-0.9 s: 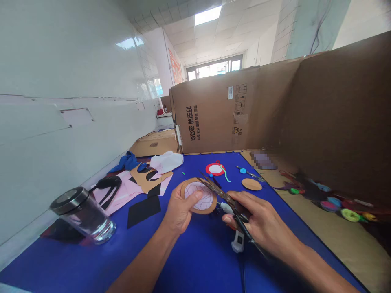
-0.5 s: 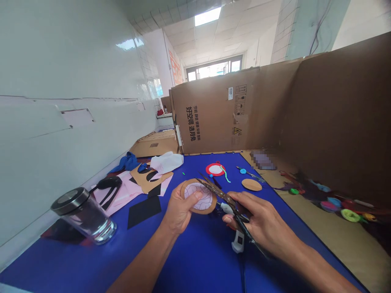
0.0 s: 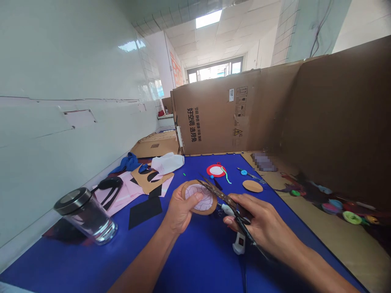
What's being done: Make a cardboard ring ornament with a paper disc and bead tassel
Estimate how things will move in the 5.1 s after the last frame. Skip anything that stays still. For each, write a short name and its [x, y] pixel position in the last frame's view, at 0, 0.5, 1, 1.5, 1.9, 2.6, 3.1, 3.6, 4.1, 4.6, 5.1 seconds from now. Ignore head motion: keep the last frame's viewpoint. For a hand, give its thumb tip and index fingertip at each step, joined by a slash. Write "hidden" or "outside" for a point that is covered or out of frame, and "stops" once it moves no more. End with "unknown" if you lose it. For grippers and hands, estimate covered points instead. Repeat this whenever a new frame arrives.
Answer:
cardboard ring ornament with pale pink paper disc: [199, 198] [199, 197] [198, 197] [198, 198] [198, 198] [197, 197] [198, 198] [191, 190] [191, 188] [192, 198] [192, 208]
large black-handled scissors: [233, 208] [233, 209] [233, 209] [232, 209] [235, 208] [242, 205] [238, 210] [239, 195] [245, 198] [281, 197] [273, 216]
left hand: [205, 194]/[201, 185] [205, 194]/[200, 186] [204, 194]/[199, 187] [203, 194]/[199, 186] [203, 194]/[199, 188] [205, 193]/[200, 186] [207, 195]/[202, 187] [197, 184]/[190, 177] [194, 180]/[192, 178] [201, 191]/[195, 190] [201, 202]/[198, 201]
right hand: [225, 217]/[223, 202] [226, 218]/[224, 204] [225, 218]/[223, 204] [225, 218]/[223, 206] [226, 215]/[225, 203] [232, 206]/[233, 215] [227, 216]/[228, 218] [237, 196]/[230, 204] [231, 202]/[238, 203] [277, 204]/[281, 197] [289, 221]/[276, 207]

